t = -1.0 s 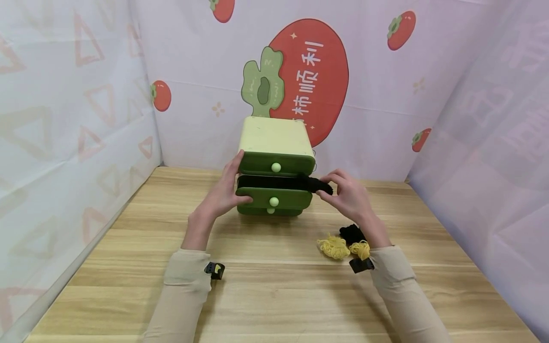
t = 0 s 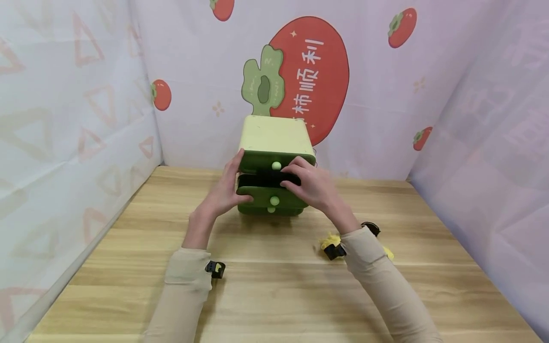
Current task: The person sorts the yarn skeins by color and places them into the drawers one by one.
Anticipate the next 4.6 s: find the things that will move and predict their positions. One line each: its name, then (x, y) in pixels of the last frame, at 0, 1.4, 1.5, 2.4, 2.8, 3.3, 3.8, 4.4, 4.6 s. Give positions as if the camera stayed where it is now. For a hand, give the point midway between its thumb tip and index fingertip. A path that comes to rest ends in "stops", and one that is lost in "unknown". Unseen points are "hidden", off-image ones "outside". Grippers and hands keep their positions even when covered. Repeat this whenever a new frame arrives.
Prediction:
black yarn skein: (354, 234) (354, 234) (354, 234) (354, 234) (354, 234) (354, 234) (355, 235) (351, 227) (347, 223)
right hand: (281, 180) (288, 186) (293, 188) (329, 202) (343, 213) (349, 221) (350, 233) (349, 224) (346, 218)

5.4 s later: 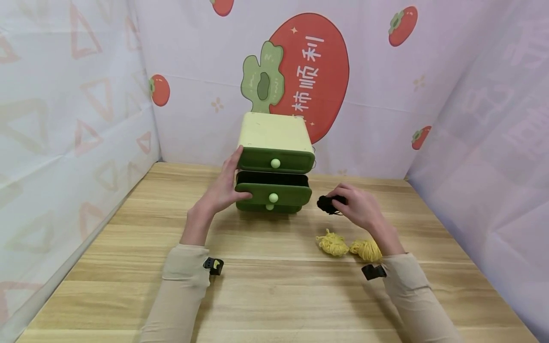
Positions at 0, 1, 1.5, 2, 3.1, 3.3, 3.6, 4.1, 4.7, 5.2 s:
black yarn skein: (331, 204) (308, 181) (293, 176) (280, 175) hidden hidden hidden hidden hidden hidden
right hand: (331, 200) (308, 179) (292, 172) (282, 173) (276, 188) (277, 185) (278, 186) (275, 186) (270, 202) (272, 196)

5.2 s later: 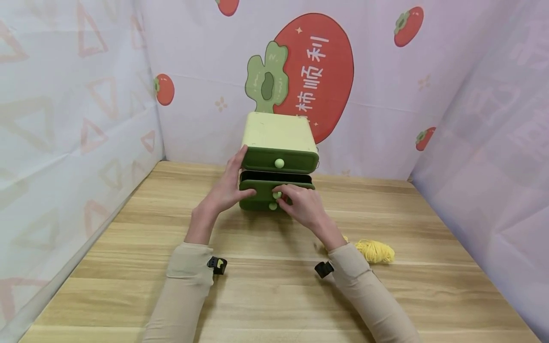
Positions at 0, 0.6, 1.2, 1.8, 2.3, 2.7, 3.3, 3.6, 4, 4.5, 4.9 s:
green drawer with round knob: (273, 207) (273, 207) (273, 207) (273, 207) (273, 202) (273, 203) (273, 209) (273, 214) stops
left hand: (251, 169) (249, 165) (244, 162) (247, 164) (249, 166) (245, 164) stops
right hand: (275, 196) (276, 190) (275, 186) (272, 197) (271, 207) (273, 206) (273, 218) (272, 224) (273, 230) (283, 231) (303, 232)

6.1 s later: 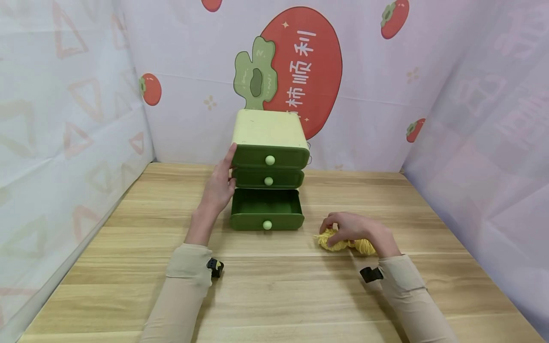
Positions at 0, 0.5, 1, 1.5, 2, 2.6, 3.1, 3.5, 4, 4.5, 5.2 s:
yellow yarn skein: (331, 240) (331, 239) (330, 240) (326, 235) (313, 211) (287, 202) (266, 201) (258, 203) (246, 204) stops
right hand: (325, 242) (327, 239) (324, 243) (321, 237) (309, 216) (286, 202) (266, 202) (256, 204) (260, 203) (281, 206) (311, 213)

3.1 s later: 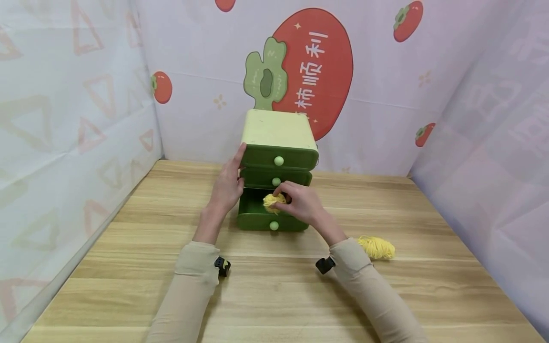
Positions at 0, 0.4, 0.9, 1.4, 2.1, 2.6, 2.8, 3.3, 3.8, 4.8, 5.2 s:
yellow yarn skein: (274, 202) (265, 203) (253, 203) stops
yellow yarn skein: (376, 248) (376, 248) (376, 248) (376, 248) (376, 248) (376, 248) (376, 248) (371, 249) (371, 249) (342, 230) (322, 216)
right hand: (273, 203) (263, 204) (267, 203) (288, 207) (318, 215) (341, 229) (348, 234) (361, 248) (363, 249) (335, 227) (315, 217)

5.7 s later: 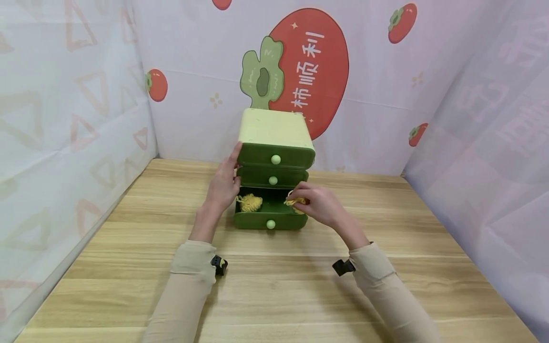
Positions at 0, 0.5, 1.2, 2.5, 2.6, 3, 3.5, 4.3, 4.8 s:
yellow yarn skein: (298, 204) (284, 203) (275, 207) (278, 201) (278, 201) (278, 201) (278, 201) hidden hidden
green drawer with round knob: (271, 215) (271, 215) (271, 215) (271, 215) (271, 215) (270, 209) (270, 204) (270, 196) (271, 196)
right hand: (291, 205) (277, 204) (271, 205) (269, 229) (269, 228) (268, 221) (268, 213) (268, 201) (268, 203)

